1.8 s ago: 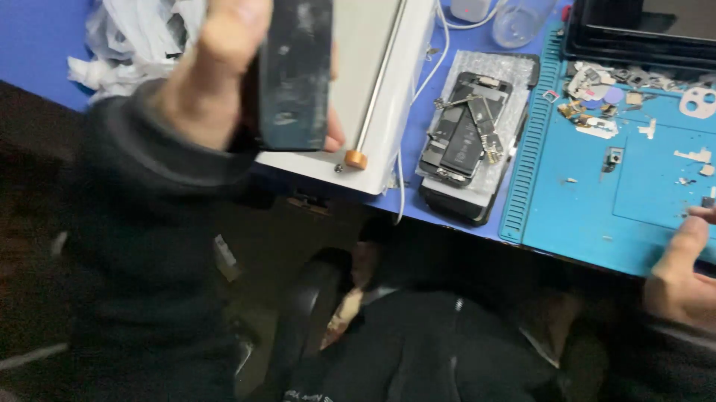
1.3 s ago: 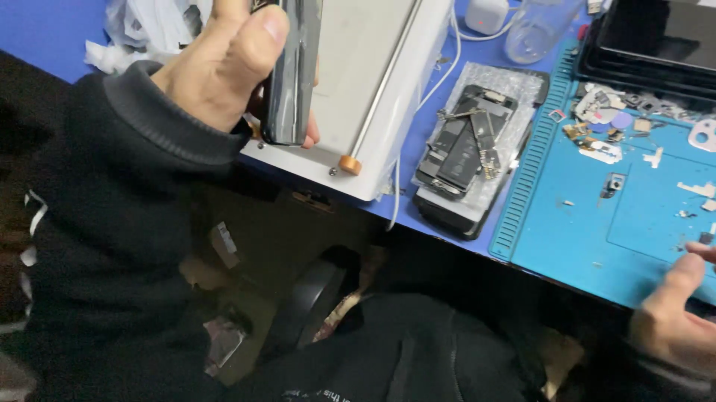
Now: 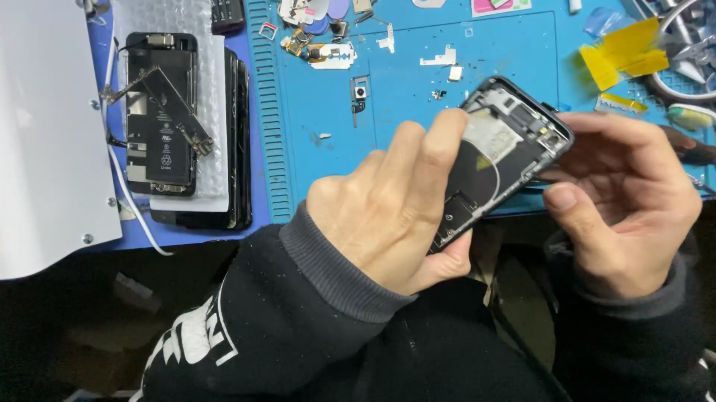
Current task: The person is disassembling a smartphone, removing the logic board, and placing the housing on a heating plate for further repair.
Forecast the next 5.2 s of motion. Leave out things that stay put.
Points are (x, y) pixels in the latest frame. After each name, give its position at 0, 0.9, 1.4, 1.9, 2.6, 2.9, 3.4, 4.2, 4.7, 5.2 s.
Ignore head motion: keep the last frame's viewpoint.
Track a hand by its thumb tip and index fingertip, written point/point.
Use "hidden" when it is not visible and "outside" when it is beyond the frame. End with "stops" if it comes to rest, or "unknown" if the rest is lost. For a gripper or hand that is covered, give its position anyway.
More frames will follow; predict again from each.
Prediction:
black iPhone housing with cracked back glass: (492, 162) (489, 136) (452, 137) (447, 153) (373, 186) (376, 186) (364, 196) (386, 220) (422, 256) (416, 256)
black tweezers: hidden (507, 182) (507, 182) (507, 182) (507, 182) (507, 182) (521, 170) (532, 157) (568, 169) (683, 75)
left hand: (468, 238)/(450, 102) (413, 166)/(416, 127) (438, 204)/(348, 41) (449, 231)/(334, 77) (336, 226)/(304, 142) (340, 240)/(303, 136) (374, 251)/(300, 147) (458, 270)/(335, 207) (494, 316)/(459, 308) (486, 340)/(457, 310)
right hand: (551, 175)/(578, 122) (591, 148)/(555, 131) (567, 147)/(545, 92) (561, 151)/(528, 98) (560, 176)/(571, 132) (527, 184)/(523, 162) (558, 203)/(544, 156) (563, 174)/(546, 152) (580, 182)/(566, 161) (701, 98)/(692, 66)

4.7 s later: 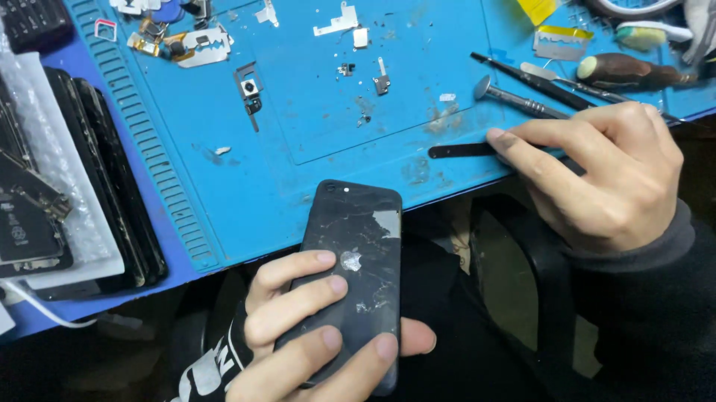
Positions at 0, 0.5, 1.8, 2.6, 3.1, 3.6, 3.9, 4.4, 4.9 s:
black iPhone housing with cracked back glass: (348, 285) (343, 284) (353, 278) (357, 285) (349, 284) (336, 281) (342, 267) (363, 273) (369, 269)
black tweezers: (498, 148) (616, 4) (626, 43) (626, 43) hidden hidden hidden hidden hidden
thin flexible metal pry blade: hidden hidden hidden hidden hidden (483, 120) (456, 140) (433, 164) (419, 184)
left hand: (439, 336)/(391, 350) (432, 367)/(395, 342) (416, 364)/(381, 349) (427, 363)/(406, 361) (432, 356)/(408, 360) (435, 351)/(403, 361) (454, 319)/(422, 327) (429, 338)/(429, 320) (399, 314)/(414, 305)
right hand: (518, 152)/(497, 133) (637, 27)/outside outside outside (523, 30)/(536, 5) (528, 131)/(512, 108) (460, 149)/(446, 125) (458, 157)/(428, 145) (448, 220)/(419, 192)

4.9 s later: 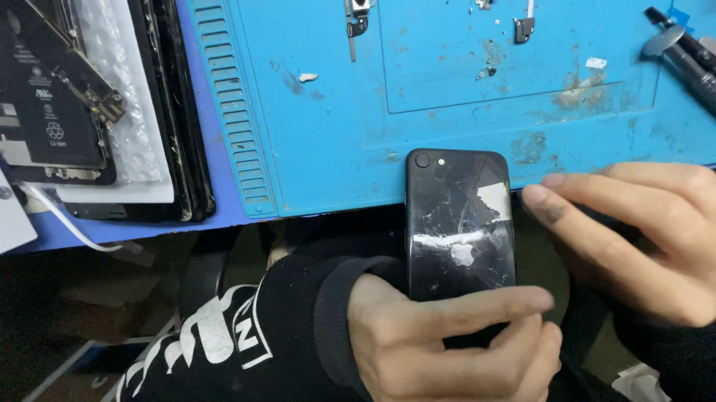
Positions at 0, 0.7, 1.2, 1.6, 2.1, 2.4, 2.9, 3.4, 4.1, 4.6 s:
black iPhone housing with cracked back glass: (462, 266) (463, 266) (468, 266) (468, 268) (472, 270) (476, 270) (491, 270) (490, 270) (484, 268) (475, 293)
thin flexible metal pry blade: (540, 172) (505, 203) (505, 197) (506, 202) (508, 197) (518, 201) (521, 200) (517, 197) (606, 167) (686, 141)
left hand: (495, 331)/(515, 323) (488, 334)/(494, 333) (496, 323)/(518, 339) (491, 327)/(519, 343) (490, 328)/(522, 339) (500, 328)/(522, 336) (539, 351)/(552, 339) (535, 351)/(543, 337) (532, 342)/(549, 361) (578, 392)/(563, 390)
right hand: (563, 223)/(544, 183) (550, 207)/(511, 196) (564, 241)/(517, 184) (582, 237)/(520, 185) (568, 215)/(524, 175) (567, 245)/(530, 185) (552, 229)/(534, 182) (550, 217)/(525, 175) (580, 212)/(567, 174) (673, 178)/(656, 142)

